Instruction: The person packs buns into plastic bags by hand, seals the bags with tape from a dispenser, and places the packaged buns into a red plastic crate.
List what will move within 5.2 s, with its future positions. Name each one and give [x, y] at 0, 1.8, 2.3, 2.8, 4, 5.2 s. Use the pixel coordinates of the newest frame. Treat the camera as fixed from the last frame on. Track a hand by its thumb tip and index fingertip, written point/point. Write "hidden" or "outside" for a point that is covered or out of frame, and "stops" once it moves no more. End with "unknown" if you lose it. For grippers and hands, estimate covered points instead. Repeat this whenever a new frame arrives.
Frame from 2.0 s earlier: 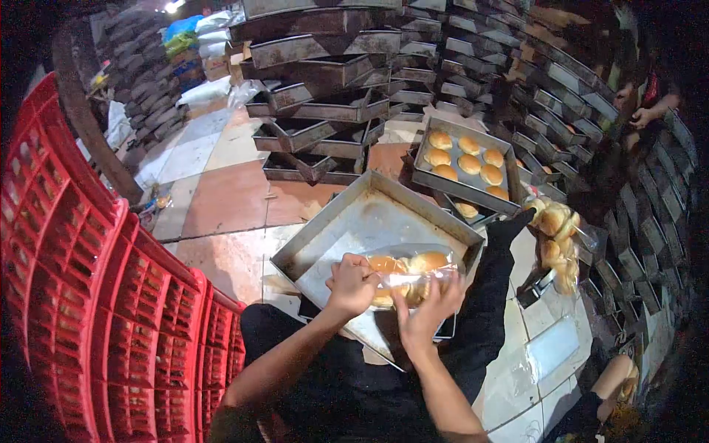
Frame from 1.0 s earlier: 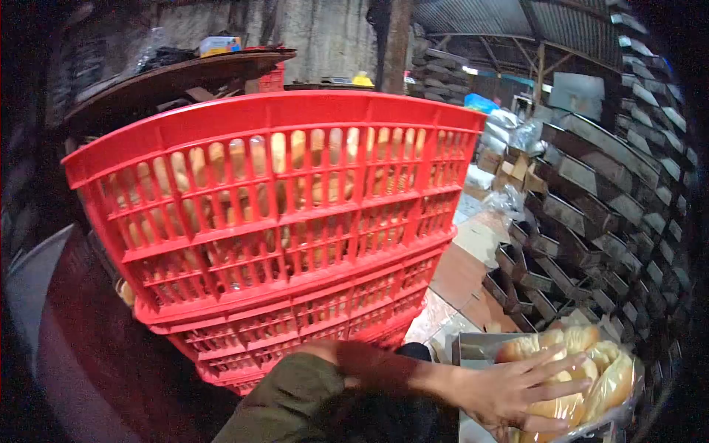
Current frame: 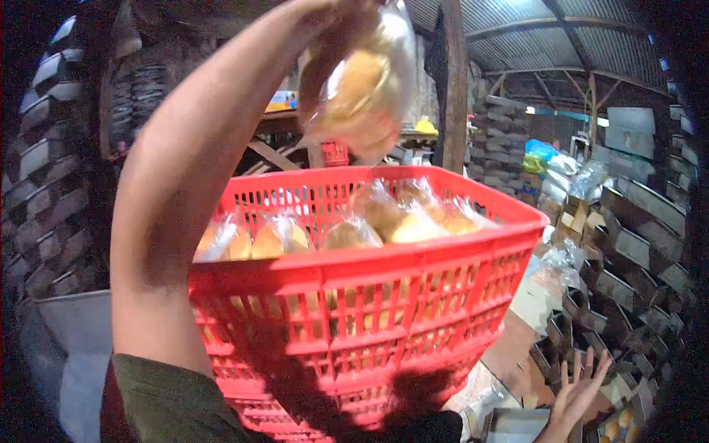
clear bag of buns: [360, 89] [322, 220] hidden hidden hidden hidden
empty square metal baking tray: [518, 427] [518, 427] outside outside outside outside

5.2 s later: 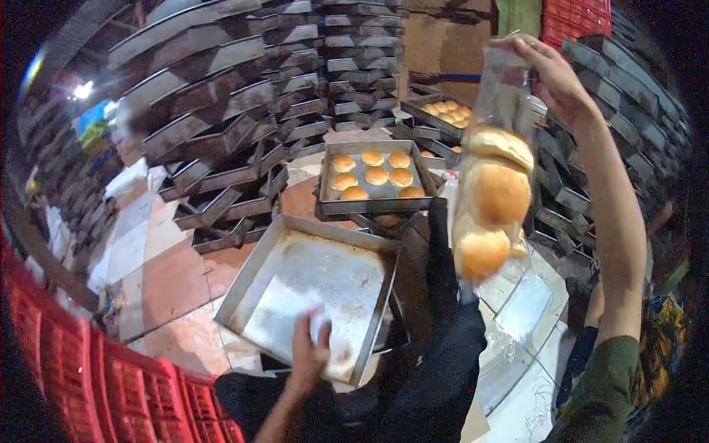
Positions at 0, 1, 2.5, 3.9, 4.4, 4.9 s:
clear bag of buns: [492, 199] [311, 320] [299, 306] [315, 309] [317, 308] [314, 316]
left hand: [328, 321]/[320, 307] [171, 246]/[184, 247] [232, 303]/[241, 286] [302, 277]/[310, 277] [300, 281]/[309, 285] [291, 262]/[284, 266]
right hand: [516, 41]/[497, 43] [396, 178]/[381, 184] [269, 250]/[281, 236] [313, 245]/[310, 224] [335, 250]/[326, 265] [305, 267]/[308, 263]

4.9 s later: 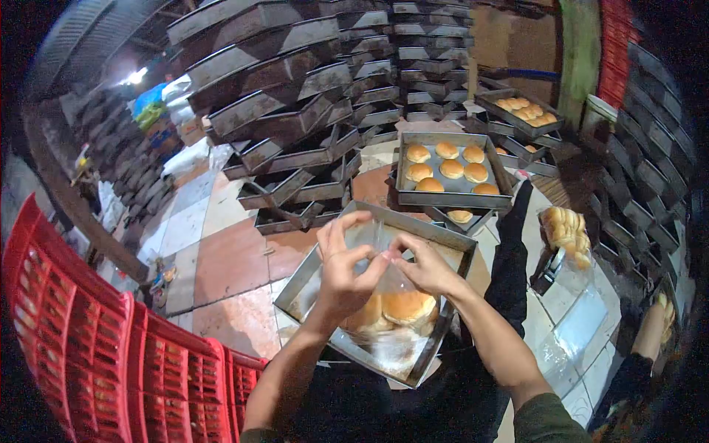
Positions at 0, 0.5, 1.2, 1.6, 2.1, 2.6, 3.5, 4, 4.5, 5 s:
clear bag of buns: [388, 310] [380, 305] [388, 313] [382, 314] [380, 316] [378, 325] [375, 331] [378, 328] [379, 314] [388, 316]
left hand: [383, 252]/[374, 256] [353, 261]/[343, 244] [377, 276]/[374, 279] [374, 276]/[373, 279] [365, 271]/[356, 247] [361, 288]/[369, 280] [378, 302]/[378, 295] [374, 300]/[374, 294] [373, 278]/[369, 268] [391, 349]/[389, 343]
right hand: [390, 258]/[392, 254] [392, 288]/[392, 278] [398, 276]/[406, 284] [394, 236]/[394, 227] [400, 258]/[393, 255] [390, 293]/[388, 283] [393, 314]/[399, 303] [395, 308]/[396, 297] [388, 273]/[391, 267] [409, 349]/[414, 343]

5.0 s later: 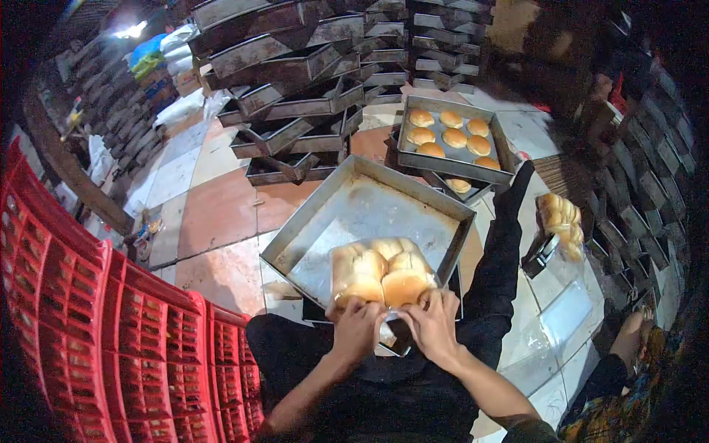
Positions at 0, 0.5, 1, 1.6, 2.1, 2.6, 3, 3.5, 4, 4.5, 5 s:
clear bag of buns: [382, 277] [382, 283] [384, 285] [389, 286] [387, 285] [393, 274] [382, 264] [383, 265] [389, 262] [374, 270] [400, 271]
left hand: [383, 313]/[381, 306] [386, 328]/[377, 318] [379, 327]/[377, 318] [380, 327]/[376, 322] [377, 326]/[371, 324] [391, 298]/[381, 294] [385, 275]/[374, 274] [391, 283]/[382, 283] [388, 279]/[379, 279] [376, 300]/[368, 283] [371, 293]/[367, 286]
right hand: [403, 314]/[408, 308] [397, 320]/[407, 317] [396, 323]/[407, 316] [550, 255]/[545, 257] [536, 267]/[532, 268] [525, 270]/[522, 267] [412, 282]/[415, 278] [409, 259]/[433, 257] [418, 287]/[419, 271] [395, 287]/[396, 276] [444, 274]/[441, 263]

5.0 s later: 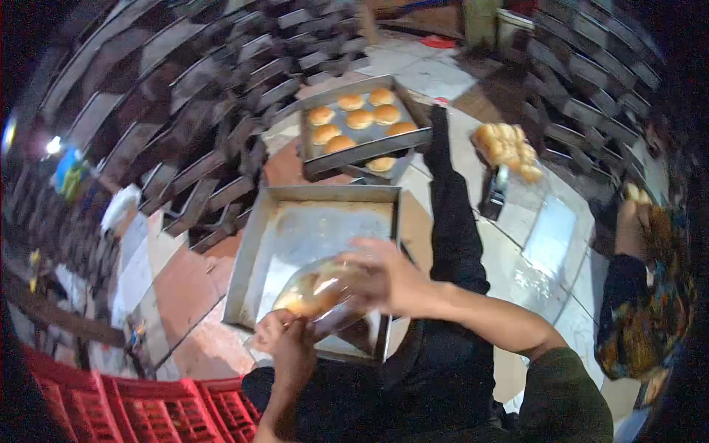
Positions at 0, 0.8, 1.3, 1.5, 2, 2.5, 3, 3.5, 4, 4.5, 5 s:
clear bag of buns: [323, 297] [335, 294] [327, 291] [312, 292] [313, 289] [319, 283] [298, 307] [321, 294] [333, 287] [333, 288] [324, 285]
left hand: [309, 326]/[303, 322] [314, 327]/[307, 330] [310, 316]/[305, 317] [304, 305]/[299, 307] [310, 307]/[305, 307] [305, 301]/[301, 302] [305, 318]/[296, 310] [301, 321]/[296, 321] [303, 317]/[301, 330] [305, 321]/[303, 328] [295, 308]/[293, 304]
right hand: [367, 283]/[360, 272] [498, 198]/[495, 201] [437, 233]/[435, 233] [355, 301]/[359, 292] [313, 293]/[330, 281] [362, 301]/[385, 264] [307, 310]/[306, 301] [354, 267]/[350, 251] [500, 192]/[494, 194] [494, 213]/[490, 215] [388, 265]/[390, 258]

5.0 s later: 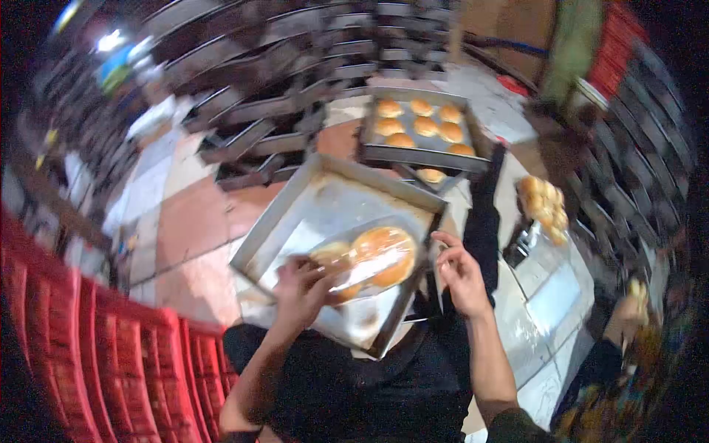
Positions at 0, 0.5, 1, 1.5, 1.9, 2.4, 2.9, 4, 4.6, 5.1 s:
clear bag of buns: [363, 264] [342, 266] [343, 265] [355, 278] [310, 269] hidden hidden hidden hidden hidden
left hand: [327, 276]/[324, 272] [329, 281]/[328, 279] [335, 286]/[333, 284] [381, 342]/[370, 330] [317, 396]/[294, 406] unknown
right hand: [437, 266]/[439, 260] [343, 275]/[351, 273] [340, 261]/[374, 235] [395, 264]/[366, 261] [387, 257]/[354, 248] unknown

